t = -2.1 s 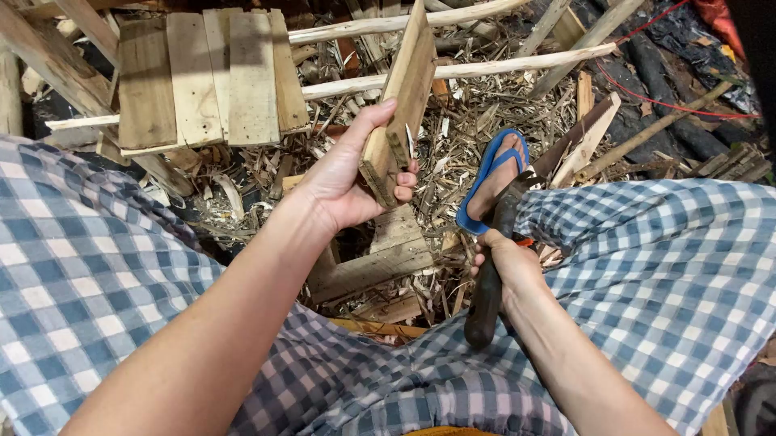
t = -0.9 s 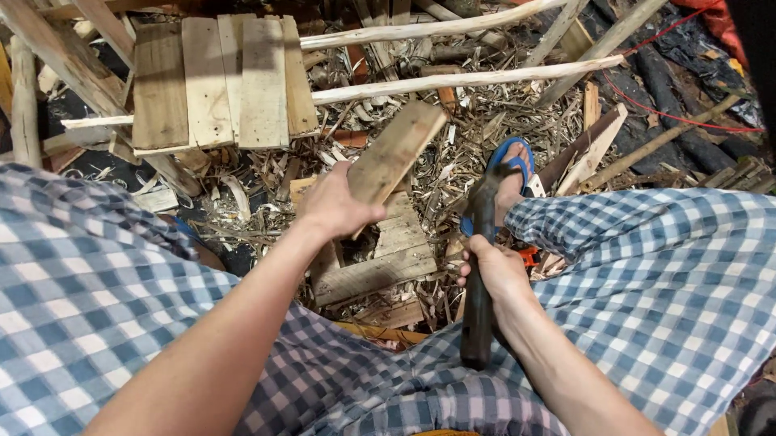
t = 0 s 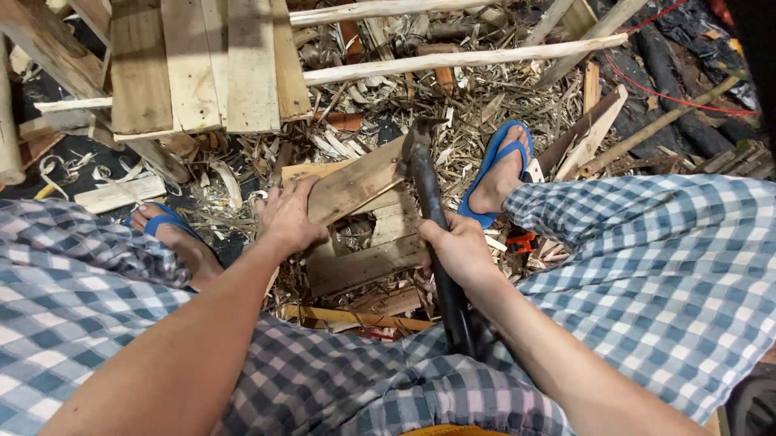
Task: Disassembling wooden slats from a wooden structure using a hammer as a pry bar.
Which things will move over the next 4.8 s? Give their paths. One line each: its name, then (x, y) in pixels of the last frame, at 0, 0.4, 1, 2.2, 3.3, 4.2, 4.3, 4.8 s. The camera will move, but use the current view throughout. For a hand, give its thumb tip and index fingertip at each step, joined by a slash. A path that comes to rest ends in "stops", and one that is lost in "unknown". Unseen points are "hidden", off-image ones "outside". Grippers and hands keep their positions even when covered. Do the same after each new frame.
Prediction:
black-handled claw hammer: (435, 230) (417, 221) (418, 234) (425, 204) (425, 216) (440, 206) (449, 194) (497, 96)
left hand: (324, 233)/(313, 179) (323, 233)/(303, 179) (312, 231)/(296, 179) (303, 236)/(281, 192) (303, 223)/(278, 191) (307, 232)/(281, 199) (305, 230)/(280, 201) (311, 239)/(282, 204)
right hand: (419, 230)/(423, 246) (395, 217)/(400, 238) (406, 230)/(408, 240) (413, 202)/(414, 212) (399, 221)/(415, 229) (419, 208)/(428, 218) (431, 202)/(438, 208) (466, 108)/(470, 111)

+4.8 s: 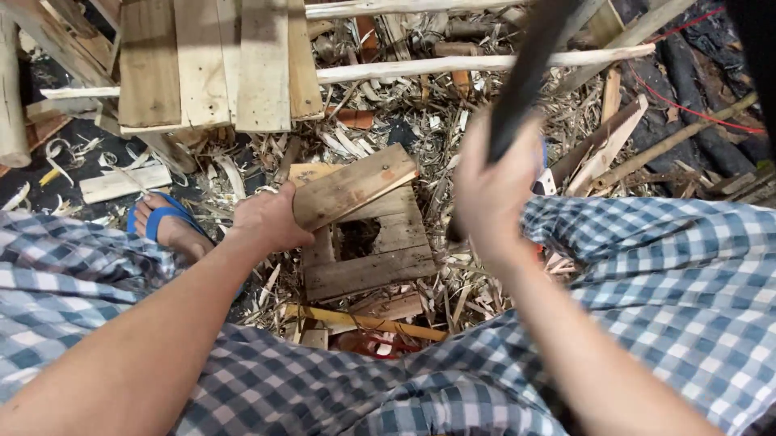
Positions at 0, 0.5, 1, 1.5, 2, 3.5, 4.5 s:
black-handled claw hammer: (512, 103) (435, 237) (439, 242) (437, 239) (466, 222) (415, 223) (425, 222)
left hand: (315, 238)/(286, 201) (319, 237)/(286, 205) (324, 245)/(288, 213) (326, 248)/(284, 211) (350, 197)/(321, 170) (441, 209)/(432, 206) (306, 251)/(288, 197)
right hand: (479, 114)/(483, 117) (426, 247)/(426, 264) (429, 231)/(429, 243) (429, 240)/(431, 250) (460, 209)/(468, 214) (397, 217)/(401, 218) (409, 228)/(411, 234)

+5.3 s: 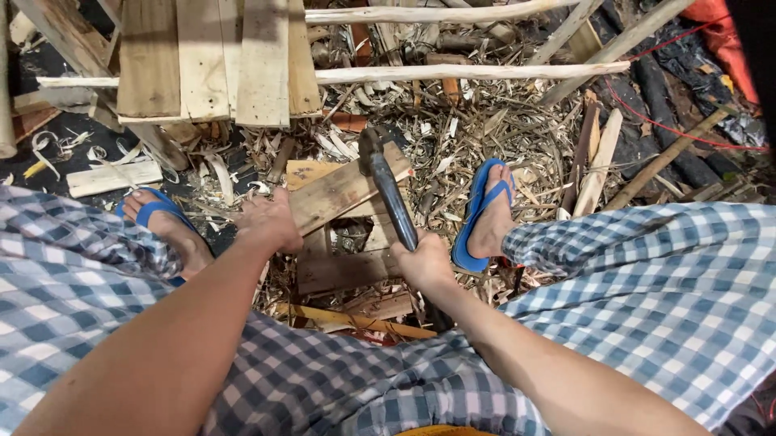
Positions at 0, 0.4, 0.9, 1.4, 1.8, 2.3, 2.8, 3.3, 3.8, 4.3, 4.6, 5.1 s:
black-handled claw hammer: (403, 224) (462, 125) (422, 179) (411, 214) (500, 92) (459, 190) (468, 209) (438, 224) (418, 230) (410, 233) (411, 232) (409, 239)
pair of wooden slats nailed together: (343, 190) (344, 190) (339, 188) (345, 198) (345, 195) (336, 186) (379, 145) (399, 114) (397, 90) (400, 95) (410, 97) (409, 103)
left hand: (301, 234)/(279, 203) (299, 232)/(278, 200) (300, 233)/(276, 201) (300, 239)/(282, 207) (286, 233)/(275, 194) (306, 238)/(276, 207) (348, 223)/(339, 181) (356, 216)/(348, 169) (362, 210)/(372, 178) (359, 212)/(362, 157) (356, 222)/(365, 153) (364, 230)/(372, 156)
right hand: (392, 251)/(395, 255) (433, 143)/(439, 170) (397, 202)/(402, 209) (390, 244)/(402, 241) (466, 83)/(475, 99) (445, 215)/(447, 220) (452, 216)/(451, 224) (424, 231)/(424, 241) (409, 248)/(409, 256) (400, 252)/(400, 262) (400, 249)/(402, 259) (399, 258)/(399, 266)

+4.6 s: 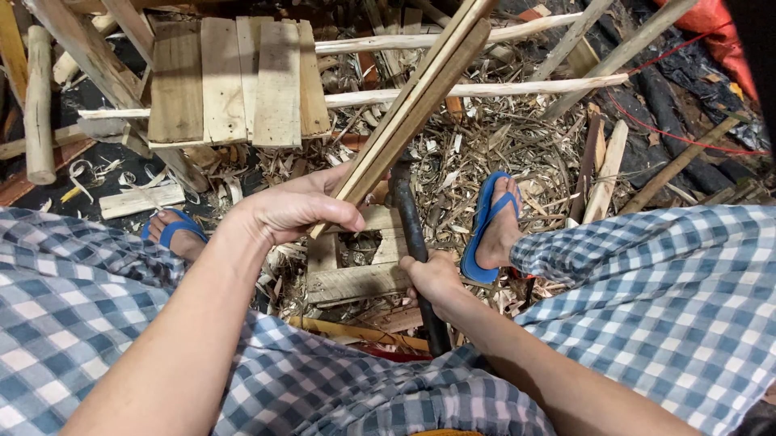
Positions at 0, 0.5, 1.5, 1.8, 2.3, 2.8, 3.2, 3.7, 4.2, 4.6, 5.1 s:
black-handled claw hammer: (415, 245) (413, 252) (410, 249) (408, 248) (505, 193) (495, 212) (481, 217) (464, 196) (463, 200) (461, 207) (468, 203)
pair of wooden slats nailed together: (406, 115) (405, 120) (412, 118) (406, 114) (349, 177) (362, 180) (364, 175) (378, 179) stops
left hand: (357, 237)/(367, 169) (365, 244)/(373, 171) (356, 244)/(371, 179) (370, 235)/(368, 170) (312, 219)/(290, 179) (317, 227)/(304, 178) (315, 221)/(304, 173) (324, 226)/(321, 174) (328, 227)/(327, 180) (323, 225)/(322, 176) (318, 222)/(325, 170)
right hand: (405, 262)/(406, 271) (403, 271)/(404, 279) (401, 270)/(403, 282) (396, 264)/(400, 270) (484, 189)/(491, 194) (499, 184)/(490, 184) (467, 182)/(463, 197) (458, 159)/(451, 174) (456, 160)/(449, 173) (448, 167)/(441, 176) (460, 159)/(453, 165)

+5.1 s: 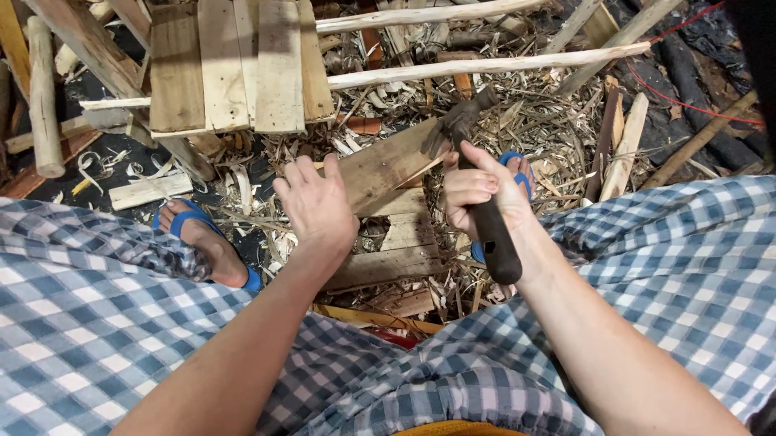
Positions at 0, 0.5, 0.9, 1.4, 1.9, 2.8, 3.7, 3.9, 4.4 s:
black-handled claw hammer: (475, 188) (466, 183) (462, 193) (464, 192) (467, 187) (436, 194) (453, 176) (456, 178) (461, 182)
pair of wooden slats nailed together: (382, 171) (378, 177) (367, 187) (371, 186) (369, 189) (385, 210) (391, 212) stops
left hand: (322, 211)/(328, 158) (321, 212)/(327, 165) (323, 220)/(322, 172) (317, 223)/(322, 178) (321, 205)/(325, 177) (357, 265)/(371, 263) (413, 272)/(358, 249) stops
right hand: (466, 142)/(459, 149) (451, 144)/(446, 152) (443, 159)/(439, 164) (448, 158)/(445, 167) (450, 152)/(445, 158) (421, 170)/(426, 180) (429, 158)/(435, 173) (434, 163)/(440, 178) (436, 167)/(447, 180)

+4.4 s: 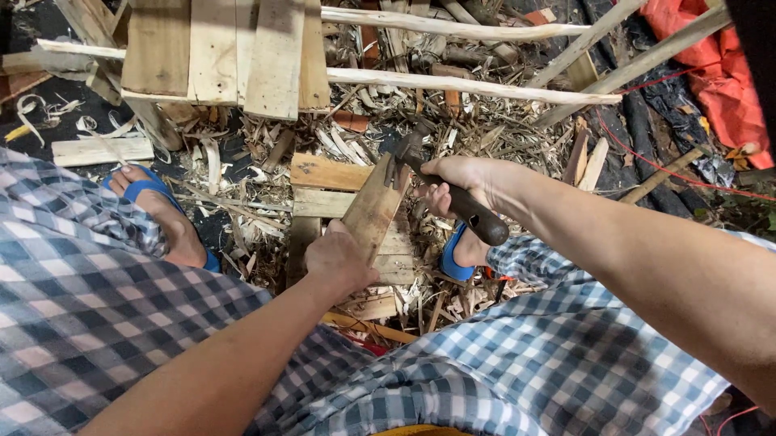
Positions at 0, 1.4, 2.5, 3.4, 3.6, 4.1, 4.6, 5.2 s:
black-handled claw hammer: (445, 188) (459, 202) (400, 240) (350, 260) (350, 263) (351, 266) (386, 244) (418, 224)
pair of wooden slats nailed together: (371, 213) (373, 214) (329, 178) (316, 180) (320, 179) (330, 173) (341, 171) (339, 215)
left hand: (383, 272)/(336, 242) (361, 269)/(329, 232) (256, 167)/(246, 159) (235, 224)/(223, 168) (246, 228)/(230, 169) (248, 222)/(237, 172) (279, 218)/(257, 162) (296, 243)/(280, 217)
right hand: (422, 170)/(432, 184) (438, 190)/(450, 201) (367, 226)/(387, 223) (323, 258)/(334, 248) (326, 261)/(335, 249) (324, 256)/(331, 253) (363, 230)/(367, 235) (398, 202)/(400, 206)

